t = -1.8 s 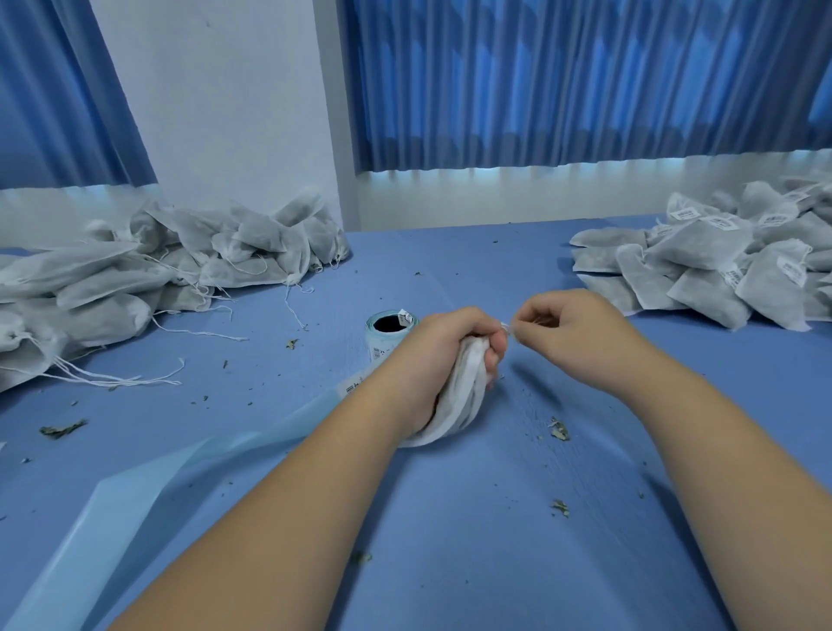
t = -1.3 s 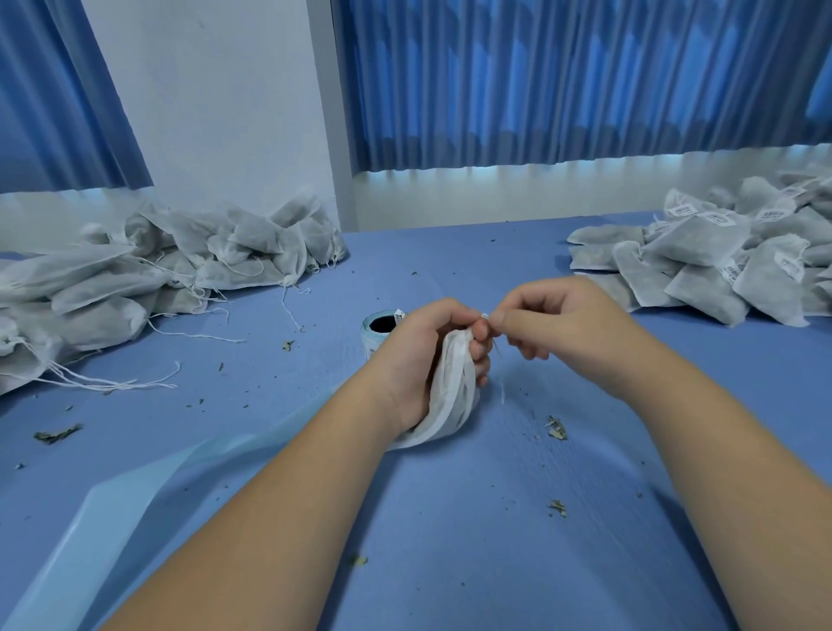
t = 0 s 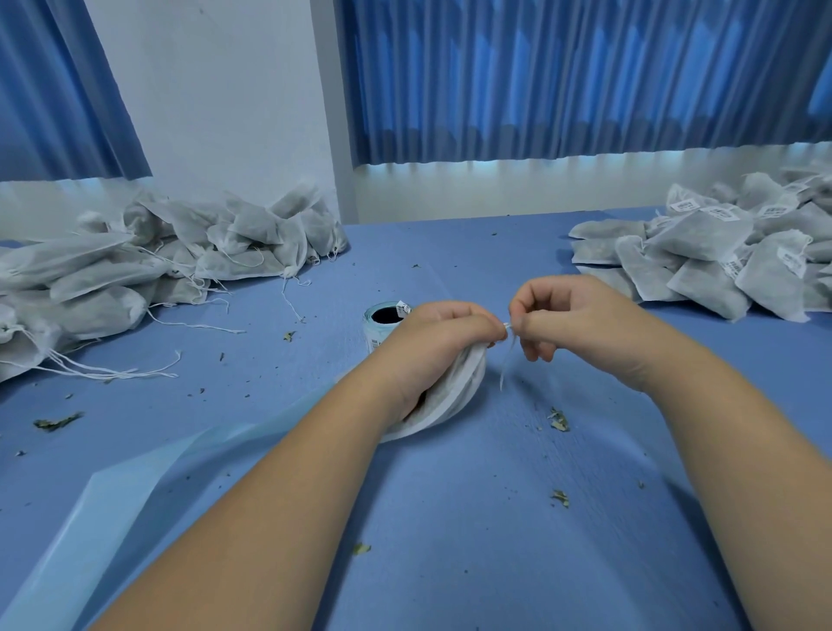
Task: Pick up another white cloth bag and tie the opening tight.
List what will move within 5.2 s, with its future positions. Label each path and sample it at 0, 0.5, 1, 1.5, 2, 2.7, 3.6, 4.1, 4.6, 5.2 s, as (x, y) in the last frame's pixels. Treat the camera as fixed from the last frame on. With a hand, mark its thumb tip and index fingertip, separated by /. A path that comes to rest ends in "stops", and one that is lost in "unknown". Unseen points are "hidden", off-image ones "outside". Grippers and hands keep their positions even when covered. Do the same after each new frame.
white drawstring cloth bag: (451, 390) (450, 389) (448, 394) (446, 400) (439, 406) stops
left hand: (508, 333)/(507, 343) (507, 319)/(500, 338) (494, 313)/(495, 331) (501, 311)/(507, 317) (495, 315)/(502, 325) (491, 317)/(493, 339) (500, 314)/(497, 339) (498, 315)/(498, 340) (488, 311)/(495, 330) (481, 304)/(490, 324)
right hand: (508, 330)/(513, 333) (497, 331)/(502, 319) (503, 326)/(498, 331) (504, 324)/(500, 335) (498, 331)/(499, 346) (498, 332)/(500, 347) (498, 323)/(505, 336) (501, 318)/(503, 331) (500, 321)/(492, 320) (494, 327)/(482, 323)

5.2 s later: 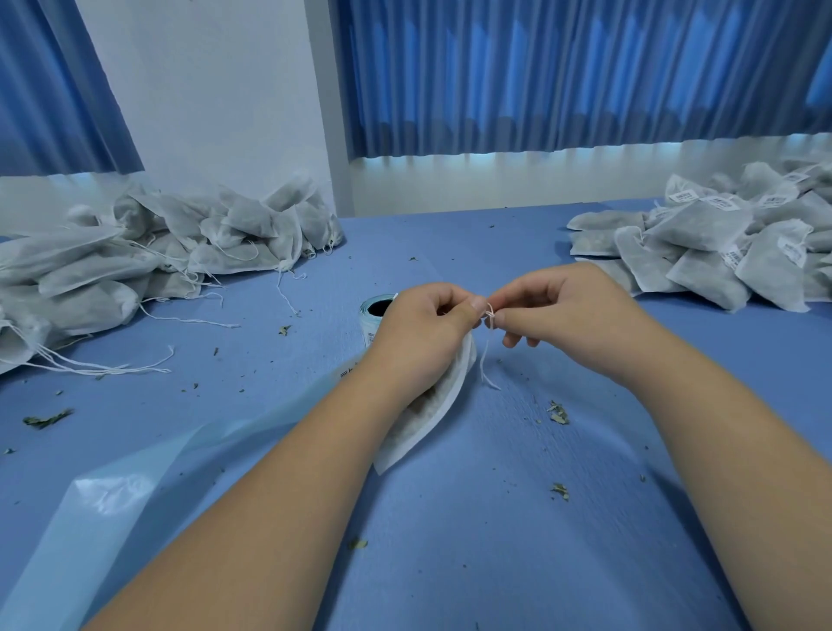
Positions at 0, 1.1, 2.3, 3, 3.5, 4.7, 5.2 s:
white drawstring cloth bag: (432, 401) (440, 411) (436, 402) (438, 408) (440, 411) (432, 411) (431, 419)
left hand: (479, 295)/(488, 316) (482, 296)/(486, 316) (470, 296)/(471, 328) (475, 297)/(478, 325) (489, 305)/(488, 328) (486, 273)/(502, 294) (499, 306)/(518, 302)
right hand: (492, 318)/(480, 315) (493, 310)/(489, 323) (485, 309)/(492, 315) (483, 311)/(482, 326) (494, 313)/(510, 329) (522, 311)/(525, 319) (513, 327)/(514, 335)

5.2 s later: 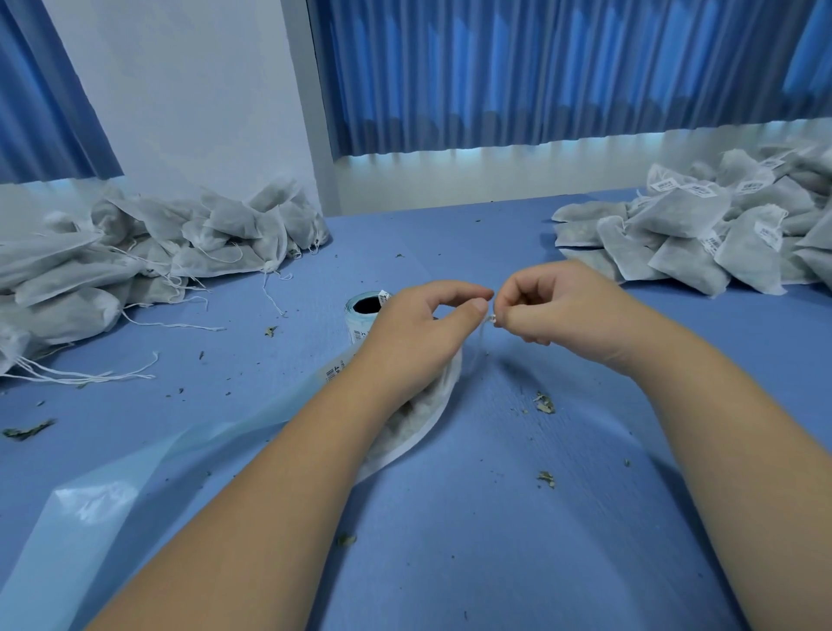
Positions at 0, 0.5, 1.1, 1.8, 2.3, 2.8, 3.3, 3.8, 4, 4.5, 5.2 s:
white drawstring cloth bag: (419, 414) (419, 414) (421, 416) (422, 416) (426, 419) (425, 416) (423, 415) (425, 414) (439, 411) (481, 384) (466, 341)
left hand: (483, 299)/(500, 294) (486, 308)/(488, 320) (486, 311)/(484, 320) (480, 304)/(479, 319) (478, 317)/(483, 323) (490, 292)/(502, 316) (466, 288)/(477, 310) (476, 292)/(481, 321) (499, 303)/(506, 347) (507, 334)/(497, 344) (460, 283)/(469, 300)
right hand: (497, 319)/(497, 327) (500, 315)/(497, 325) (493, 317)/(490, 324) (481, 306)/(479, 315) (490, 328)/(489, 335) (506, 269)/(529, 273) (517, 263)/(513, 281) (523, 263)/(539, 269) (553, 258)/(579, 263) (576, 222)/(588, 230) (489, 318)/(465, 317)

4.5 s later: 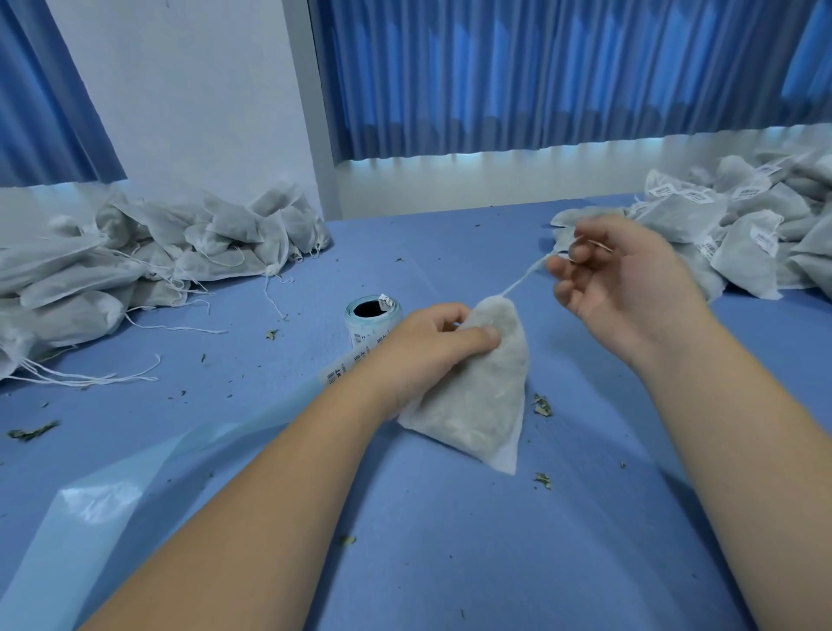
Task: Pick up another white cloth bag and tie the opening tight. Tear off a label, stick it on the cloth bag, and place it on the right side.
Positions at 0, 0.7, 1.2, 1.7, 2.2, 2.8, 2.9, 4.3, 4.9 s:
white drawstring cloth bag: (478, 386) (464, 344) (459, 339) (354, 377) (253, 403) (295, 425) (304, 430) (308, 417) (338, 454)
small white barcode label: hidden hidden hidden hidden (324, 386) hidden hidden (363, 352) (323, 361)
left hand: (504, 337)/(495, 347) (458, 287)/(467, 304) (461, 325)/(472, 308) (337, 358)/(335, 371) (222, 384)/(232, 377) (275, 396)/(277, 382) (279, 401)/(286, 395) (295, 391)/(297, 370) (328, 425)/(330, 371)
right hand: (572, 227)/(584, 236) (487, 322)/(463, 321) (498, 323)/(457, 315) (417, 348)/(391, 346) (341, 387)/(309, 357) (321, 383)/(324, 391) (322, 380)/(322, 390) (373, 371)/(328, 336) (341, 369)/(317, 370)

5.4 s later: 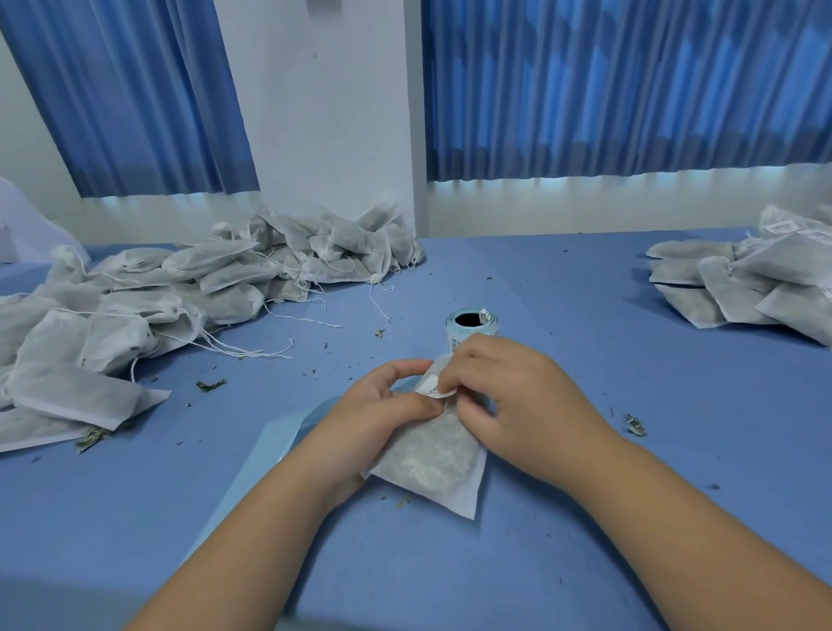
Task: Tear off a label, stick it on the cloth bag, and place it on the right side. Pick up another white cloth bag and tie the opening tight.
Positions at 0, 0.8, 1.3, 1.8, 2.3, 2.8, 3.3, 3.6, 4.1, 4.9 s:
white drawstring cloth bag: (434, 449) (432, 440) (452, 431) (562, 376) outside stops
white drawstring cloth bag: (231, 306) (231, 306) (231, 306) (231, 306) (231, 306) (231, 306) (231, 306) (229, 299) (237, 302) (379, 250)
small white barcode label: (434, 381) (440, 390) (448, 400) (565, 345) outside stops
left hand: (440, 411)/(444, 373) (434, 388)/(446, 375) (455, 386)/(459, 399) (587, 325)/(587, 353) (748, 285)/(740, 295) (531, 286)/(542, 288) (305, 319)/(314, 326) (245, 329)/(246, 321) (245, 333)/(248, 319) (373, 242)/(393, 223)
right hand: (464, 391)/(444, 393) (431, 407)/(456, 380) (454, 378)/(469, 393) (605, 370)/(599, 364) outside (587, 305)/(584, 305) (383, 330)/(373, 325) (389, 334)/(386, 329) (370, 344)/(370, 340) (436, 286)/(430, 263)

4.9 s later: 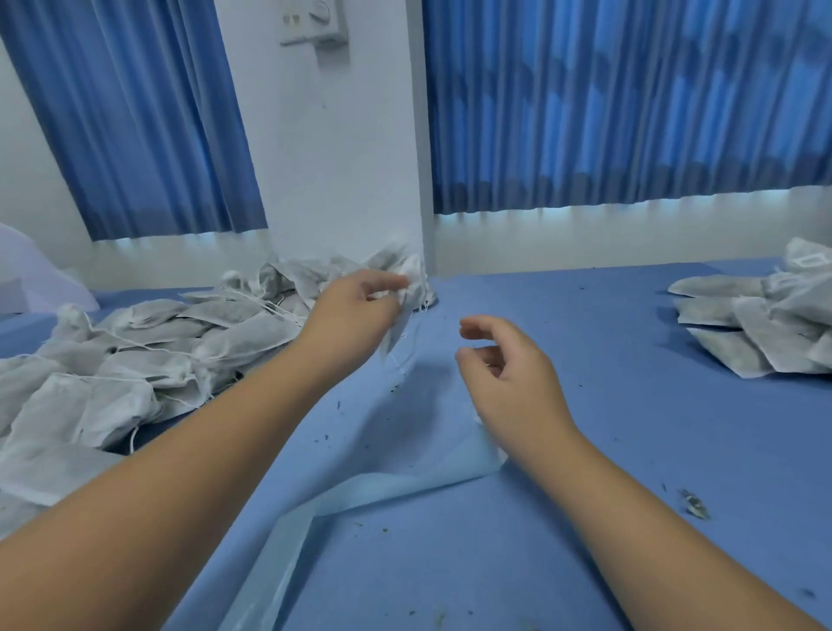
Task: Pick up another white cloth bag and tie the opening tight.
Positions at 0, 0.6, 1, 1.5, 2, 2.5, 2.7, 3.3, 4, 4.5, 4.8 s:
white drawstring cloth bag: (397, 306) (640, 350) (635, 363) (642, 467) (640, 478) (623, 468) (617, 475) (585, 484) (595, 499) (591, 502) (589, 503)
left hand: (392, 301)/(412, 280) (646, 335)/(658, 324) (652, 350)/(656, 317) (648, 363)/(675, 363) (688, 363)/(703, 400) (637, 345)/(671, 385) (637, 362)/(665, 397) (654, 388)/(660, 415) (624, 392)/(627, 410) (630, 399)/(632, 418) (649, 410)/(641, 423)
right hand: (462, 347)/(455, 324) (631, 356)/(631, 380) (650, 350)/(686, 380) (722, 360)/(735, 382) (703, 349)/(702, 371) (633, 376)/(624, 394) (658, 380)/(651, 402) (642, 366)/(644, 392) (640, 388)/(644, 405) (638, 401)/(639, 415) (649, 405)/(652, 417)

